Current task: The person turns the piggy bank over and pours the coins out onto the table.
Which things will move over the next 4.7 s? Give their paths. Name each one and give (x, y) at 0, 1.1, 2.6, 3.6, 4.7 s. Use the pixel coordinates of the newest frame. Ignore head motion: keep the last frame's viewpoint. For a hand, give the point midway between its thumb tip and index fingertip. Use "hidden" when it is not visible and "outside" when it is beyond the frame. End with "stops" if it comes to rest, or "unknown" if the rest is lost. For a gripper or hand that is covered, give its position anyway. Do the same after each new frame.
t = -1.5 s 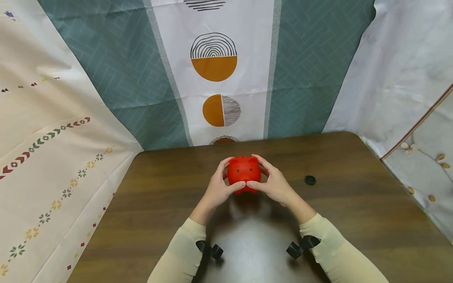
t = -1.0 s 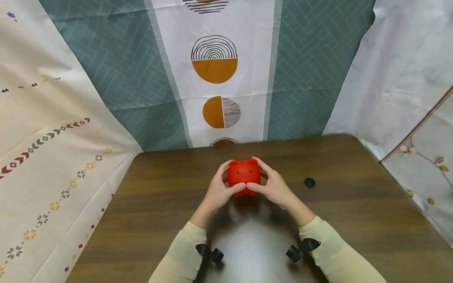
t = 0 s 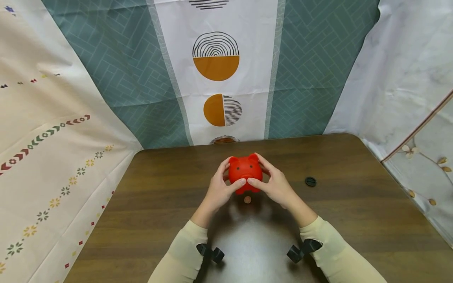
red piggy bank: (246, 173) (246, 170) (245, 172) (244, 164) (243, 173)

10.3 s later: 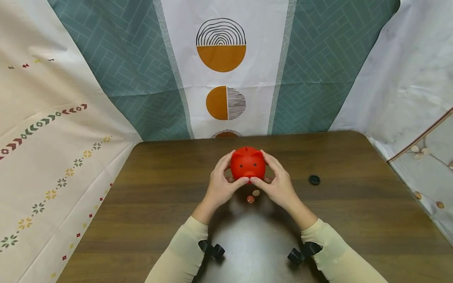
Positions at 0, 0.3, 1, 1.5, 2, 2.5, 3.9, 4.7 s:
red piggy bank: (248, 165) (249, 157) (249, 156) (248, 167) (248, 165) (247, 165) (247, 154) (246, 164)

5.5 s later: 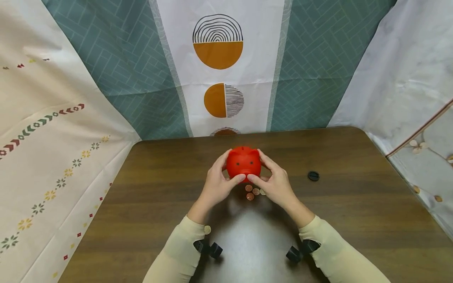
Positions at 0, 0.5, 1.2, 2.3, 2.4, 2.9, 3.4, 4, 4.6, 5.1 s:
red piggy bank: (243, 164) (246, 153) (246, 155) (245, 163) (245, 163) (244, 166) (242, 157) (245, 160) (247, 168) (246, 164)

